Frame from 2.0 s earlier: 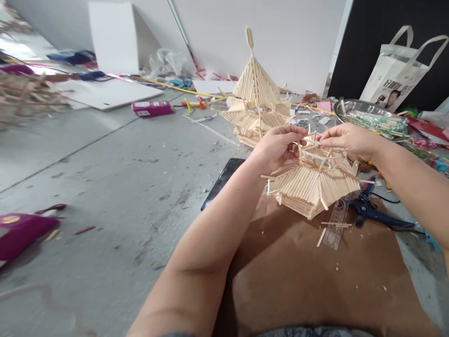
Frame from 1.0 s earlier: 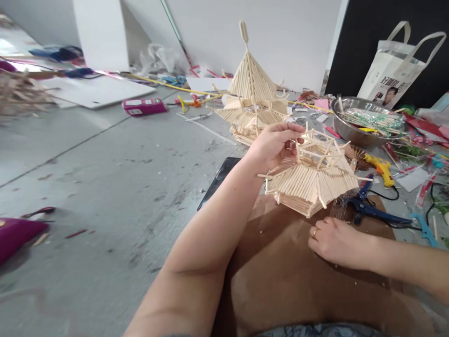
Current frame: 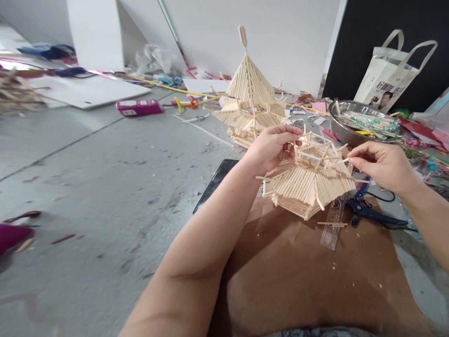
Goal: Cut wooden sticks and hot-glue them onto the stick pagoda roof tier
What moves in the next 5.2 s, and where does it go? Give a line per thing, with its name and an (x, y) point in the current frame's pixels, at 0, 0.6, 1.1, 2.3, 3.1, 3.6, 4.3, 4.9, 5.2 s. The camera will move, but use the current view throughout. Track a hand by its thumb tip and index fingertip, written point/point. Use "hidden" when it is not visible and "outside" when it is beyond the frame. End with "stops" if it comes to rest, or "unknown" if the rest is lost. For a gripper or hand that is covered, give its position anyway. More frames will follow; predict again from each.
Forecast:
short wooden stick: (341, 162) (343, 156) (340, 141) (321, 147) (321, 146) (321, 146) (321, 146) (300, 259) (303, 250)
right hand: (349, 161)/(346, 160) (350, 161)/(348, 160) (341, 149)/(340, 153) (325, 154)/(328, 157) (324, 154)/(328, 158) (324, 154)/(328, 158) (324, 154)/(328, 158) (308, 257)/(314, 263) (303, 253)/(310, 250)

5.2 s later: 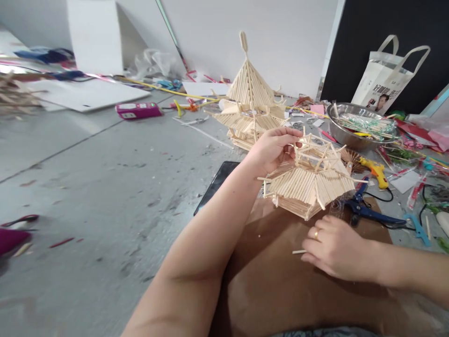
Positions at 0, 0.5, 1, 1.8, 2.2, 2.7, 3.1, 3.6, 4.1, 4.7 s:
blue ratchet cutter: (365, 210) (365, 210) (365, 210) (365, 210) (365, 210) (363, 205) (363, 205) (390, 186) stops
thin wooden stick: (307, 139) (310, 141) (320, 136) (357, 233) (338, 226) (325, 211) (323, 205) (324, 200) (330, 210) (368, 293)
left hand: (298, 141)/(302, 136) (297, 141)/(301, 136) (288, 125)/(291, 124) (352, 247)/(348, 240) (331, 230)/(332, 231) (320, 209)/(317, 210) (320, 207)/(318, 206) (322, 205)/(323, 208) (331, 210)/(330, 223) (365, 290)/(356, 280)
right hand: (305, 252)/(311, 249) (319, 147)/(317, 147) (332, 142)/(330, 146) (358, 239)/(355, 239) (342, 232)/(339, 231) (361, 211)/(362, 206) (374, 212)/(374, 210) (391, 206)/(401, 204) (384, 201)/(375, 203) (395, 198)/(381, 203)

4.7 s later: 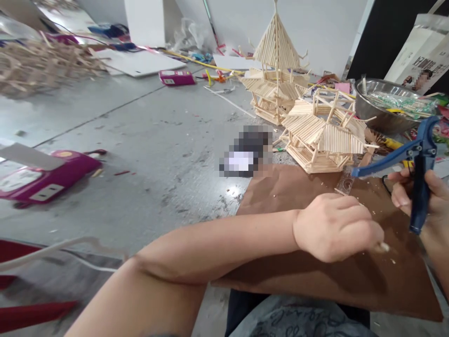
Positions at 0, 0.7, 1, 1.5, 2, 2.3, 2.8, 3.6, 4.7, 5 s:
blue ratchet cutter: (420, 157) (415, 170) (412, 173) (410, 172) (405, 173) (404, 170) (390, 179) (370, 190) (366, 191) (362, 187)
thin wooden stick: (383, 245) (365, 218) hidden hidden hidden hidden hidden (351, 183) (348, 187) (346, 184)
left hand: (380, 240)/(370, 234) (368, 220)/(356, 217) (371, 231)/(359, 224) (359, 218)/(351, 215) (267, 197)/(267, 201) (256, 196)/(255, 202) (369, 193)/(368, 193) (355, 188)/(348, 194) (355, 190)/(352, 194) (351, 187)/(355, 189)
right hand: (425, 170)/(406, 175) (421, 177)/(395, 158) (404, 177)/(392, 174) (395, 179)/(387, 175) (389, 179)/(380, 176) (388, 179)/(380, 177) unknown

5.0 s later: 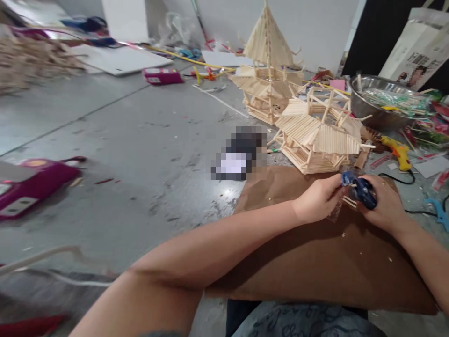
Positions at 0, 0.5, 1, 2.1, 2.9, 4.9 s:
left hand: (349, 189)/(353, 191) (350, 189)/(355, 191) (350, 192)/(356, 192) (349, 192)/(354, 191) (282, 207)/(279, 209) (279, 86)/(269, 119)

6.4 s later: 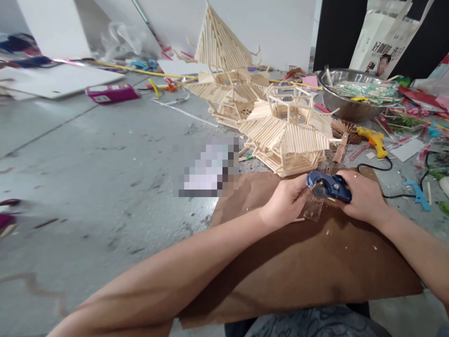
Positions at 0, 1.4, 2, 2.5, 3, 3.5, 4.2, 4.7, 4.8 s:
left hand: (315, 186)/(324, 188) (314, 187)/(324, 189) (313, 188)/(323, 188) (316, 186)/(320, 187) (312, 187)/(318, 190) (309, 188)/(309, 196) (316, 184)/(311, 195) (319, 184)/(316, 188) (319, 185)/(316, 190)
right hand: (333, 196)/(334, 179) (331, 197)/(335, 181) (335, 197)/(340, 187) (340, 192)/(338, 174) (333, 195)/(335, 180) (335, 196)/(337, 184) (339, 190)/(340, 182) (338, 193)/(336, 175) (336, 193)/(336, 176)

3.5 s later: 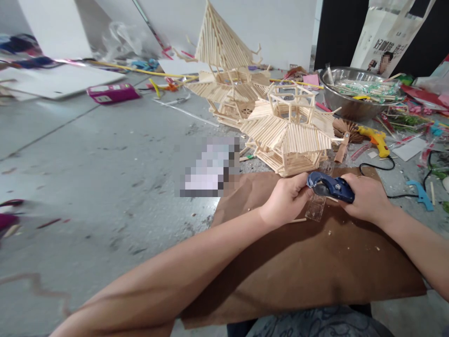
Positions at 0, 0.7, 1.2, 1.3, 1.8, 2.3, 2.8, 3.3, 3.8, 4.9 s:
blue ratchet cutter: (333, 186) (334, 179) (335, 181) (333, 183) (332, 184) (332, 185) (332, 186) (358, 153) (373, 148) (365, 169)
thin wooden stick: (311, 186) (317, 182) (317, 181) (315, 182) (312, 185) (312, 185) (312, 188) (320, 173) (269, 72) (268, 72)
left hand: (312, 188)/(311, 196) (319, 184)/(314, 195) (321, 184)/(318, 188) (321, 185)/(318, 189) (322, 186)/(316, 193) (321, 186)/(316, 194) (322, 187)/(316, 195) (318, 176)/(321, 179) (277, 78)/(276, 80) (264, 81)/(267, 89)
right hand: (337, 196)/(339, 184) (341, 190)/(342, 182) (340, 192)/(338, 175) (338, 193)/(338, 176) (335, 194)/(338, 179) (336, 194)/(339, 180) (335, 195)/(342, 187) (358, 165)/(365, 153) (366, 156)/(379, 144) (358, 150)/(357, 143)

